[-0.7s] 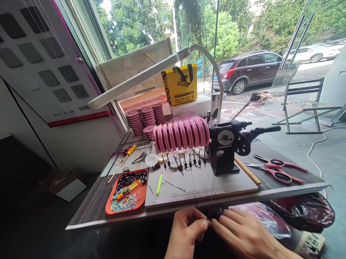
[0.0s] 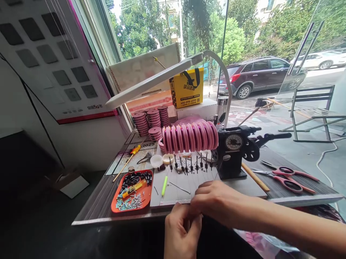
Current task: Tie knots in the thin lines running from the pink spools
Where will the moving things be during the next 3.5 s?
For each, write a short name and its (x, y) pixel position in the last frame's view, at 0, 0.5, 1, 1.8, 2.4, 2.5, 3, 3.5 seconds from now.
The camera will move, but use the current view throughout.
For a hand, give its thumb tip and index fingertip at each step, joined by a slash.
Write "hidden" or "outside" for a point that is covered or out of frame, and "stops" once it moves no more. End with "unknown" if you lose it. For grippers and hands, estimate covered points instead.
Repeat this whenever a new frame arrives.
thin fishing line: (191, 204) (196, 201) (197, 198) (208, 208) (209, 207) (210, 208) (199, 197) (207, 206)
left hand: (200, 212)/(204, 222) (197, 206)/(200, 215) (195, 216)/(208, 211) (205, 221)/(203, 216) (205, 218)/(203, 215) (206, 219)/(205, 217) (196, 215)/(209, 211) (202, 219)/(200, 215)
right hand: (196, 208)/(198, 219) (197, 198)/(204, 209) (195, 195)/(197, 204) (211, 234)/(206, 237) (216, 236)/(204, 234) (218, 239)/(210, 244) (191, 187)/(198, 196) (212, 233)/(201, 231)

